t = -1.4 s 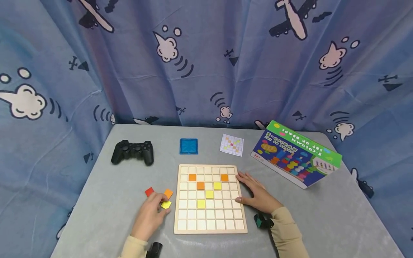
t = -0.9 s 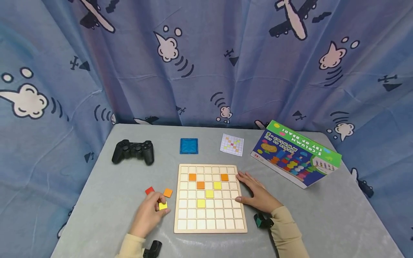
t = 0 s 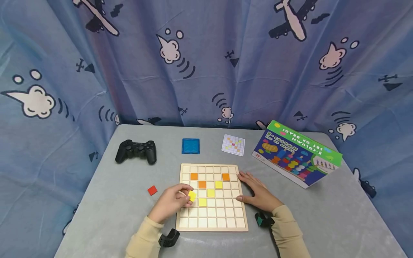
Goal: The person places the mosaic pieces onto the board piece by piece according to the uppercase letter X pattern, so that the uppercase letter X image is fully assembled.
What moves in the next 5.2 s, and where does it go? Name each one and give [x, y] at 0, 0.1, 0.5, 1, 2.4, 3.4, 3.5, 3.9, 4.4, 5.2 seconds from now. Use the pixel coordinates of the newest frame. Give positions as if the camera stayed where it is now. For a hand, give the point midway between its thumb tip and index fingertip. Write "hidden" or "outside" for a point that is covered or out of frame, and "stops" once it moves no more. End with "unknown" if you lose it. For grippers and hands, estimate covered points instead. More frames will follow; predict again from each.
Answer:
yellow square tile: [192, 196] [197, 195] [216, 198] [221, 203] stops
red square tile: [152, 190] [152, 190] [152, 190] [152, 190] [152, 190] [152, 191] [152, 191] [152, 191] [172, 193] [193, 209]
left hand: [199, 193] [204, 194] [223, 198] [227, 203] [206, 189] [158, 190] [158, 191] [160, 189] [177, 190] [200, 208]

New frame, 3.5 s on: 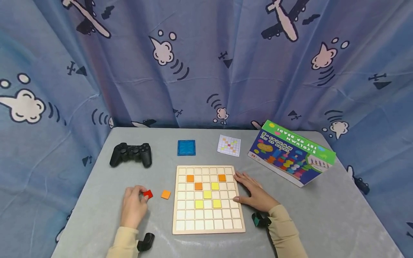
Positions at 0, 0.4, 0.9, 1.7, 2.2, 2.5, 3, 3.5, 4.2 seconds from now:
red square tile: [148, 194] [147, 194] [168, 195] [189, 211] stops
left hand: [154, 194] [155, 192] [173, 192] [197, 210] [198, 212] [199, 214] [200, 213] [200, 213] [196, 207]

